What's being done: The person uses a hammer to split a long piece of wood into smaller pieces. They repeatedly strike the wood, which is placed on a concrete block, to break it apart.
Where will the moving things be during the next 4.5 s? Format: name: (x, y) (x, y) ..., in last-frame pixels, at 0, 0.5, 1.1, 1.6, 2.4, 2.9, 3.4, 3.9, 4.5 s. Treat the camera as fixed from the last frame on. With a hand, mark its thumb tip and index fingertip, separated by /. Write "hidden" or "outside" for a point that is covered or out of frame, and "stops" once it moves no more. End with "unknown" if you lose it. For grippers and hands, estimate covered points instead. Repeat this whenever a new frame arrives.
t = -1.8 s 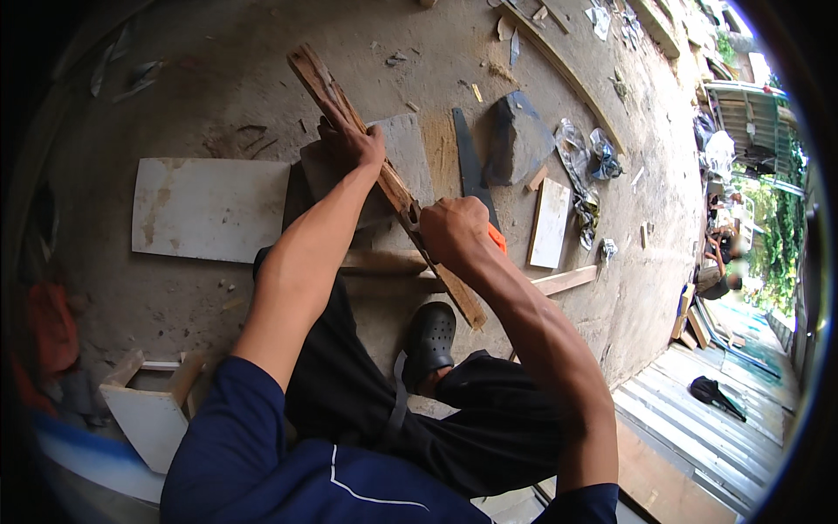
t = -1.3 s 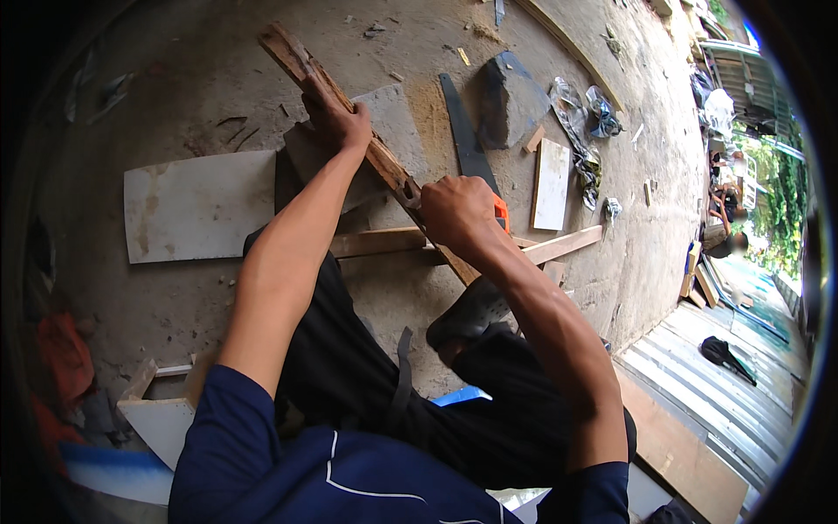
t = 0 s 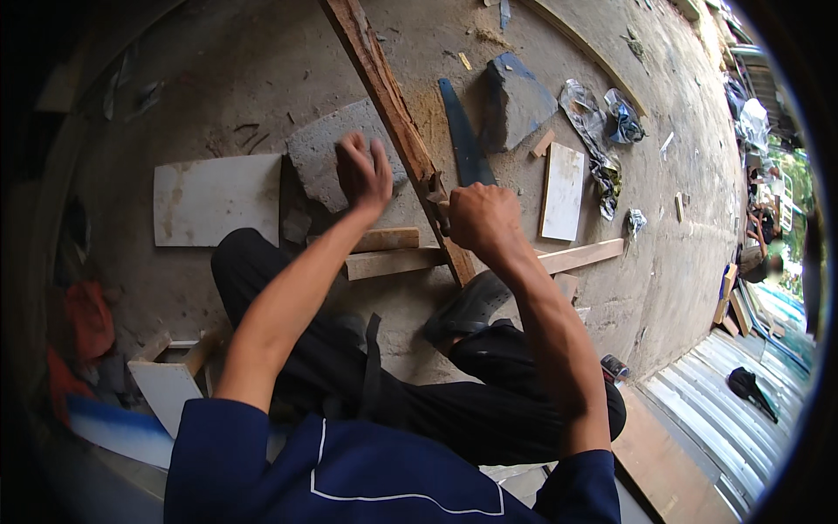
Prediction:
long weathered wooden plank: (407, 141) (407, 141) (407, 141) (390, 135) (373, 115) stops
claw hammer with wooden handle: (452, 214) (442, 203) (428, 193) (425, 202) (436, 211) (437, 212) (434, 205) (455, 218) (445, 219)
short pale wooden block: (394, 262) (386, 267) (361, 259) stops
left hand: (380, 139)/(361, 140) (387, 279)/(402, 258) (381, 213)/(376, 187) (379, 85)/(333, 67) (445, 223)/(450, 210) (462, 224)/(457, 215) (462, 221)/(463, 207) (459, 221)/(458, 211) (462, 231)/(455, 230)
right hand: (462, 216)/(461, 221) (453, 209)/(454, 209) (430, 204)/(433, 207) (424, 209)/(429, 220) (427, 180)/(441, 150) (388, 205)/(411, 158) (374, 189)/(404, 140) (356, 125)/(398, 76) (407, 222)/(438, 178)

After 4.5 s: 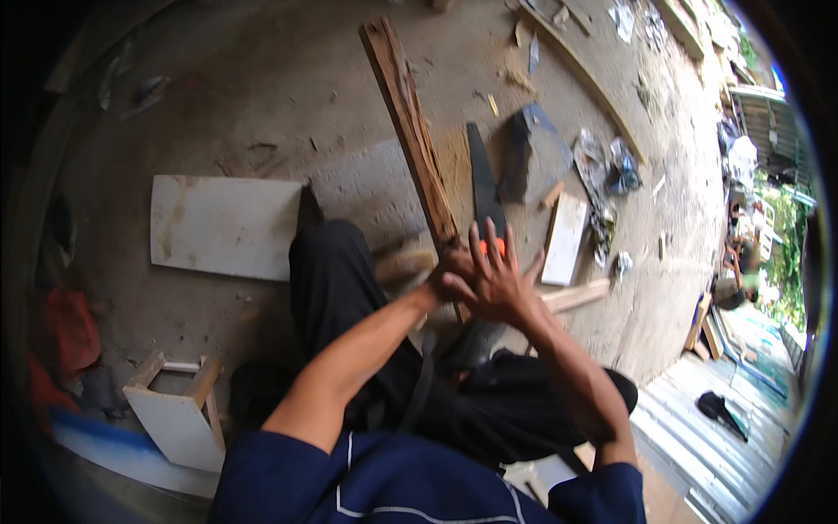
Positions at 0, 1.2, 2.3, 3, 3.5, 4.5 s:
long weathered wooden plank: (422, 164) (422, 164) (411, 170) (411, 169) (426, 177) (432, 186)
claw hammer with wooden handle: (469, 272) (464, 260) (457, 262) (460, 265) (472, 241) (490, 292)
left hand: (480, 282)/(474, 280) (473, 283)/(479, 264) (408, 106)/(359, 95) (412, 105)/(357, 94) (433, 144)/(386, 114) (419, 188)/(433, 158)
right hand: (440, 278)/(466, 232) (464, 279)/(467, 244) (465, 281)/(464, 281) (476, 284)/(472, 272) (480, 243)/(491, 230) (508, 305)/(515, 319)

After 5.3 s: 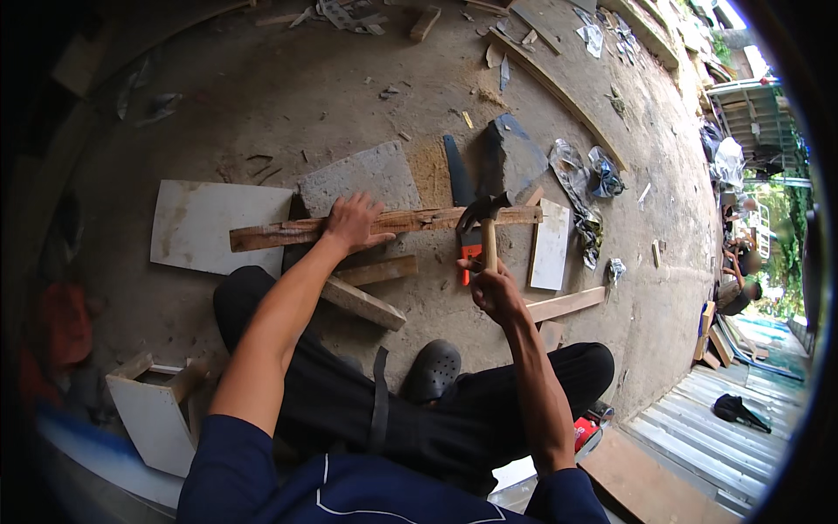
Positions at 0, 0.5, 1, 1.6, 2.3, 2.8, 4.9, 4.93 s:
long weathered wooden plank: (389, 223) (401, 223) (403, 227) (398, 231) (403, 229) (410, 218) stops
claw hammer with wooden handle: (488, 242) (475, 243) (476, 256) (468, 263) (446, 264) (492, 243) (495, 250) (492, 251)
left hand: (391, 238)/(378, 205) (387, 240)/(369, 213) (374, 246)/(366, 209) (374, 248)/(367, 217) (376, 246)/(370, 214) (372, 238)/(368, 203) (416, 189)/(371, 184) (413, 188)/(366, 178)
right hand: (481, 271)/(477, 258) (468, 258)/(473, 250) (464, 265)/(465, 267) (450, 271)/(456, 268) (432, 277)/(442, 276) (478, 253)/(484, 250) (487, 272)/(492, 266) (487, 274)/(492, 266)

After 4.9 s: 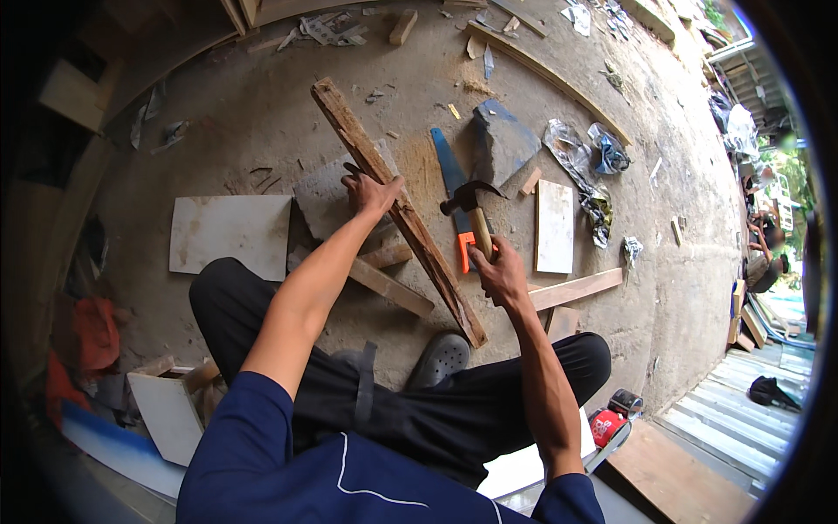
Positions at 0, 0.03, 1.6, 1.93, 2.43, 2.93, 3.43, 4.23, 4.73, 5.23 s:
long weathered wooden plank: (401, 210) (397, 209) (386, 196) (387, 195) (380, 192) (385, 199) (394, 203) (406, 208) (398, 213) (396, 215)
claw hammer with wooden handle: (481, 229) (477, 230) (420, 224) (427, 229) (429, 237) (465, 273) (512, 227) (493, 236) (473, 224) (471, 216)
left hand: (403, 180)/(362, 182) (400, 180)/(356, 177) (379, 157)/(345, 125) (371, 144)/(323, 132) (369, 147)/(324, 136) (380, 143)/(331, 133) (397, 166)/(345, 145) (392, 189)/(383, 191) (403, 203)/(397, 203) (395, 192)/(386, 198)
right hand: (473, 252)/(481, 246) (473, 254)/(481, 246) (424, 239)/(426, 235) (433, 244)/(435, 243) (441, 253)/(447, 253) (481, 302)/(477, 271) (524, 258)/(526, 242) (508, 270)/(504, 259) (491, 249)/(488, 243) (487, 240)/(482, 230)

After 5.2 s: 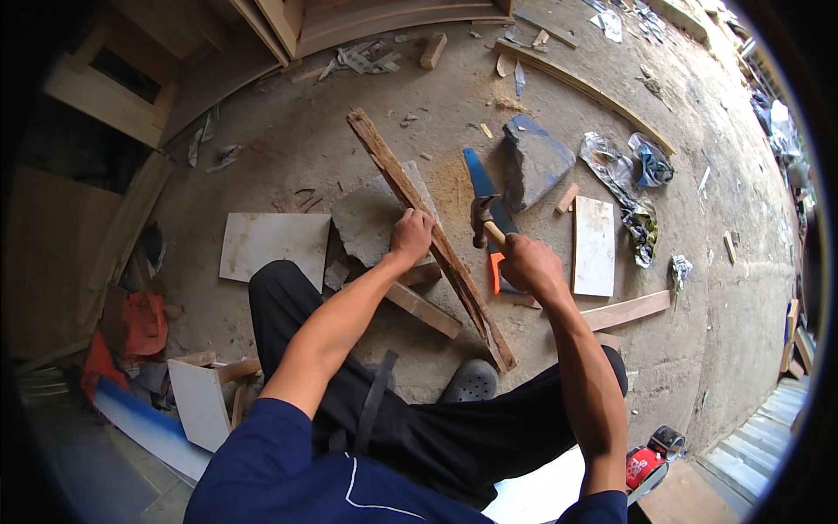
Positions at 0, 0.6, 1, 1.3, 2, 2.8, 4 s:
long weathered wooden plank: (432, 236) (435, 236) (440, 237) (439, 235) (360, 41) (343, 234) (354, 248)
claw hammer with wooden handle: (496, 234) (492, 236) (495, 241) (497, 237) (520, 185) (563, 216) (506, 232)
left hand: (430, 214)/(423, 220) (433, 219)/(408, 216) (438, 219)/(395, 208) (426, 192)/(397, 196) (410, 18)/(374, 23) (366, 244)/(353, 216) (442, 236)/(430, 209)
right hand: (511, 259)/(509, 250) (508, 264)/(508, 256) (510, 266)/(509, 259) (511, 262)/(512, 255) (519, 206)/(528, 204) (555, 234)/(569, 245) (495, 244)/(503, 256)

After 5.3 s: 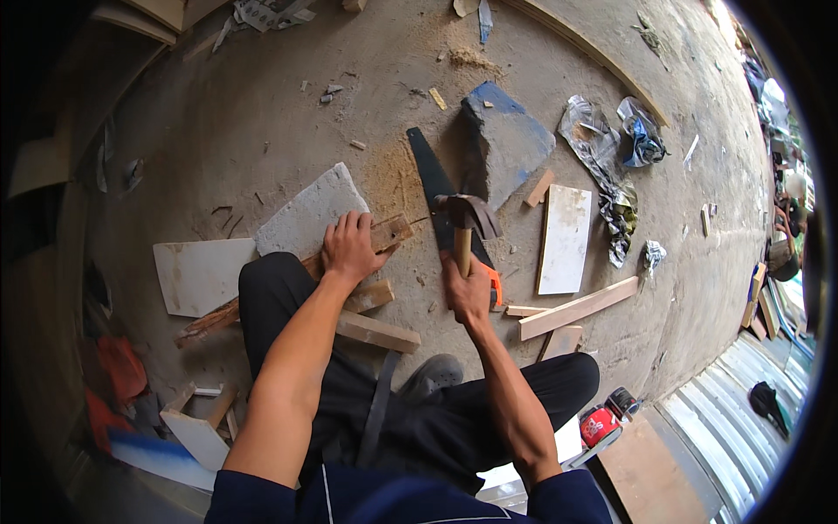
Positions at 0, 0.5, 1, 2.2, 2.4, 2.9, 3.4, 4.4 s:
long weathered wooden plank: (299, 279) (295, 280) (300, 276) (294, 273) (288, 262) (290, 276) stops
claw hammer with wooden handle: (462, 246) (485, 253) (459, 243) (460, 266) (463, 268) (459, 260) (450, 260) (480, 240)
left hand: (392, 245)/(369, 223) (388, 245)/(368, 223) (388, 243)/(365, 220) (387, 236)/(364, 210) (382, 233)/(367, 213) (385, 219)/(363, 205) (386, 224)/(362, 219) (392, 229)/(365, 222)
right hand: (445, 255)/(450, 269) (457, 260)/(457, 275) (439, 258)/(439, 270) (439, 269)/(441, 281) (444, 273)/(442, 288) (444, 273)/(447, 280) (432, 265)/(438, 269) (454, 250)/(458, 262)

